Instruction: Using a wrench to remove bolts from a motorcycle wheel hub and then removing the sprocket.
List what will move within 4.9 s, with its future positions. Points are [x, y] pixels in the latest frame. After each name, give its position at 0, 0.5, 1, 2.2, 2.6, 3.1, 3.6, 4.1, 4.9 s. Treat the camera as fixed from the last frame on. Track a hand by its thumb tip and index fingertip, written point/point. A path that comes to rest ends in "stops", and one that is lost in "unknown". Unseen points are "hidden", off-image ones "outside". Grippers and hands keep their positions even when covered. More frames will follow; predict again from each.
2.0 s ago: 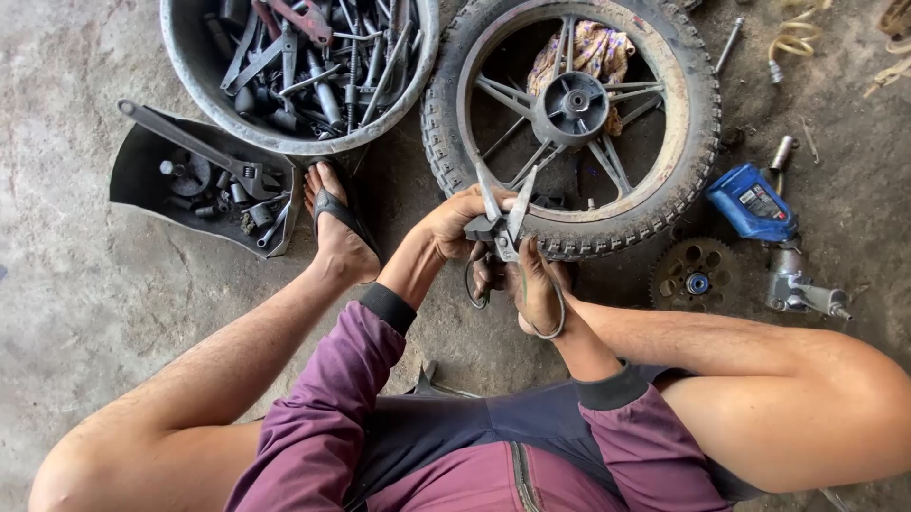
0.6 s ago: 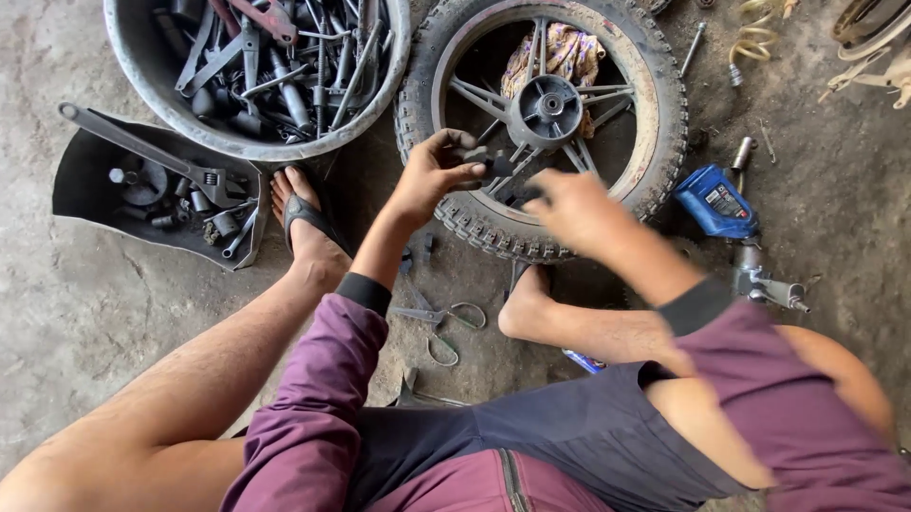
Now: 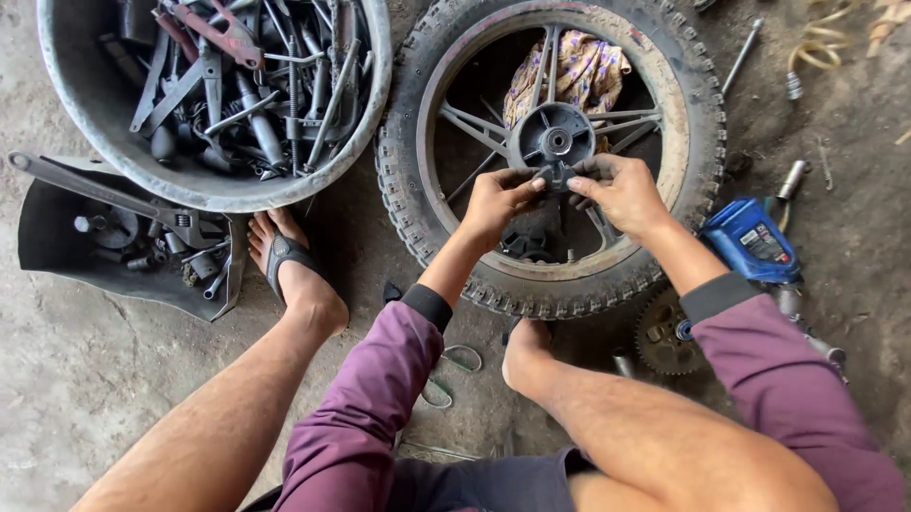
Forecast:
black rubber damper: [557, 178] [547, 159] [539, 162] [534, 155] [535, 161] [536, 160] [537, 163] [538, 163] [537, 155]
left hand: [547, 180]/[539, 171] [531, 151]/[525, 145] [527, 156]/[519, 146] [519, 149]/[478, 143] [526, 157]/[486, 154] [523, 166]/[486, 154] [523, 162]/[489, 155] [542, 165]/[532, 148] [523, 146]/[519, 138]
right hand: [569, 181]/[573, 166] [562, 162]/[566, 161] [556, 161]/[558, 163] [539, 158]/[554, 158] [531, 172]/[553, 156] [533, 170]/[553, 160] [537, 169]/[555, 161] [544, 176]/[550, 164] [548, 158]/[551, 156]

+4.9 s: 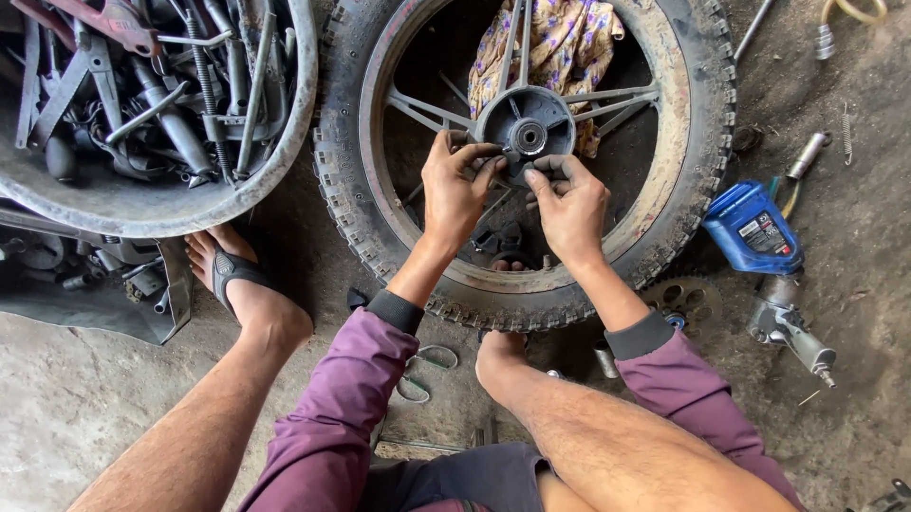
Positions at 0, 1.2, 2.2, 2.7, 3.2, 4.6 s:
left hand: [500, 155]/[495, 145] [511, 167]/[455, 159] [518, 171]/[463, 138] [522, 144]/[456, 142] stops
right hand: [531, 170]/[535, 166] [522, 182]/[539, 173] [519, 182]/[545, 177] [524, 184]/[542, 175] [522, 167]/[568, 143] [526, 164]/[565, 137]

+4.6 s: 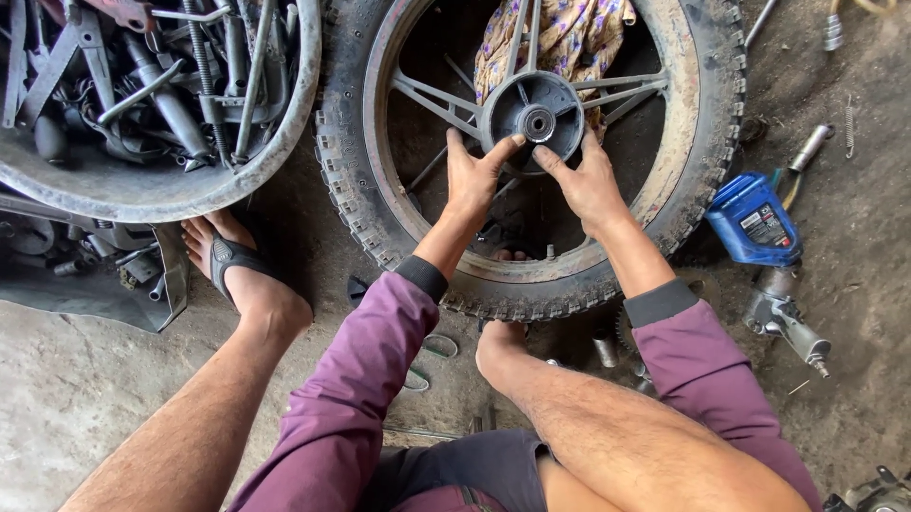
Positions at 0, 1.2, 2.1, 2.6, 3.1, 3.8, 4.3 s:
black rubber damper: [357, 289] [357, 289] [357, 289] [357, 289] [357, 289] [373, 295] [385, 300]
left hand: [527, 134]/[454, 129] [534, 131]/[472, 119] [532, 130]/[471, 116] [515, 133]/[500, 141] [514, 138]/[499, 144] [462, 143]/[448, 158] [392, 315]/[379, 293]
right hand: [531, 150]/[571, 123] [527, 148]/[566, 137] [523, 148]/[579, 134] [532, 159]/[557, 132] [536, 158]/[552, 134] [593, 169]/[612, 146] [551, 228]/[545, 223]

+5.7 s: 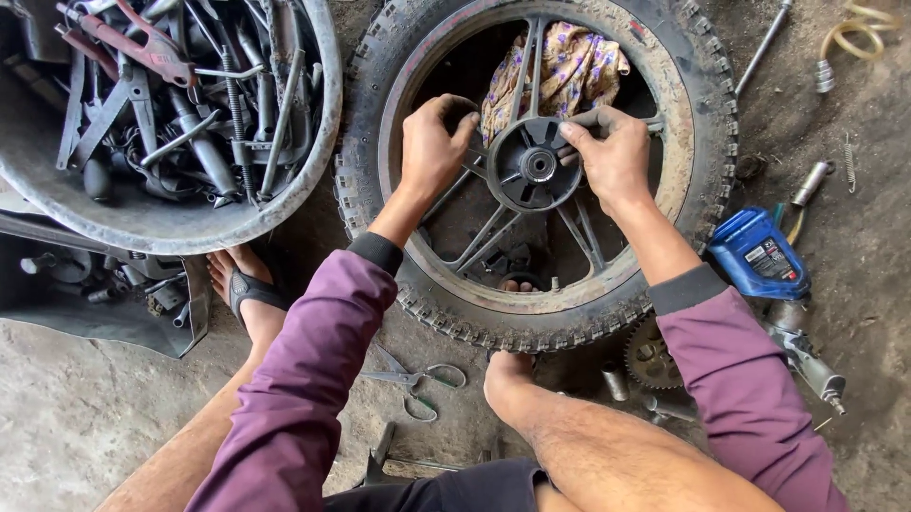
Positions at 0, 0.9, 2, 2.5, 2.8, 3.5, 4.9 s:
black rubber damper: [474, 139] [552, 134] [557, 136] [557, 138] [548, 134] [557, 136] [556, 136]
left hand: [475, 114]/[473, 107] [551, 137]/[516, 104] [549, 134]/[519, 109] [554, 134]/[530, 92] [537, 140]/[541, 122] [555, 145]/[545, 121] [549, 142]/[524, 106]
right hand: [560, 128]/[565, 126] [555, 145]/[561, 126] [563, 146]/[568, 129] [570, 153]/[573, 126] [571, 141]/[566, 132] [567, 148]/[579, 136] [558, 155]/[552, 119]

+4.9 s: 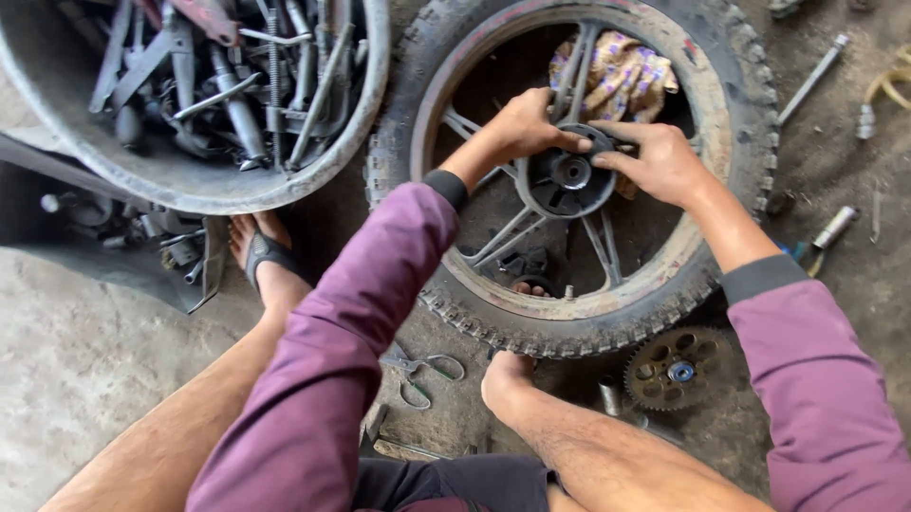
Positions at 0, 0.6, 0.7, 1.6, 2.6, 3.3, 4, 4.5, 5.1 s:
L-shaped socket wrench: hidden hidden hidden [402, 79] [612, 200] [652, 185] [687, 207] [648, 195] [672, 193]
left hand: [587, 147]/[566, 108] outside outside [314, 169]/[331, 164] [596, 138]/[595, 128] [595, 136]/[593, 124] stops
right hand: [595, 162]/[594, 125] [675, 192]/[683, 165] [679, 201]/[683, 179] [616, 236]/[597, 218] [621, 243]/[627, 211] [649, 238]/[654, 207] [649, 251]/[654, 219] [642, 243]/[648, 215] [655, 242]/[641, 221]

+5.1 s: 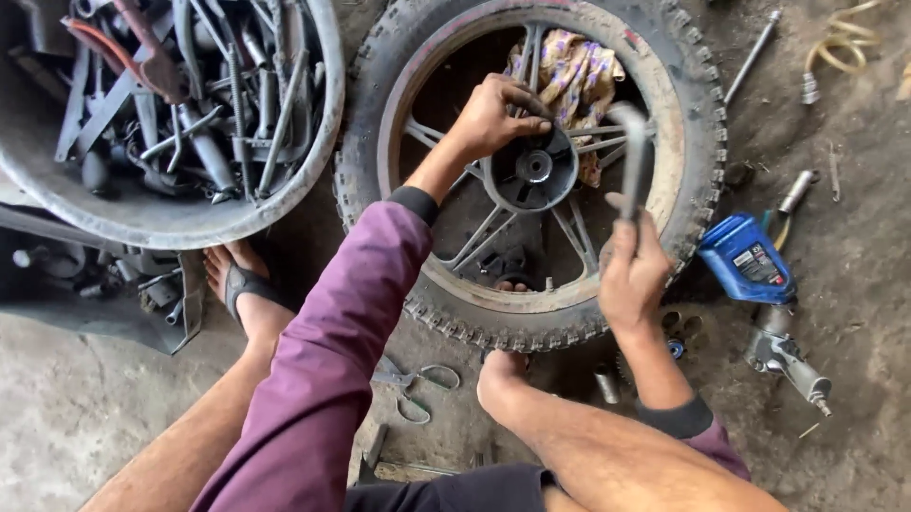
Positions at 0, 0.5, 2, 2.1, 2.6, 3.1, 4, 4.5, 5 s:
L-shaped socket wrench: [632, 176] [591, 197] [640, 172] [578, 183] [621, 180] [594, 177] [590, 198] [557, 196] [595, 201]
left hand: [555, 130]/[550, 120] [552, 129]/[547, 119] [536, 123]/[528, 122] [535, 120]/[531, 121] [529, 107]/[524, 127] [518, 91]/[527, 123] [532, 125]/[528, 115] stops
right hand: [622, 224]/[608, 206] [598, 216]/[585, 225] [604, 213]/[590, 229] [581, 208]/[578, 233] [591, 219]/[578, 245] [591, 213]/[573, 239] [601, 201]/[571, 234] [556, 214]/[551, 234] [598, 189]/[589, 234]

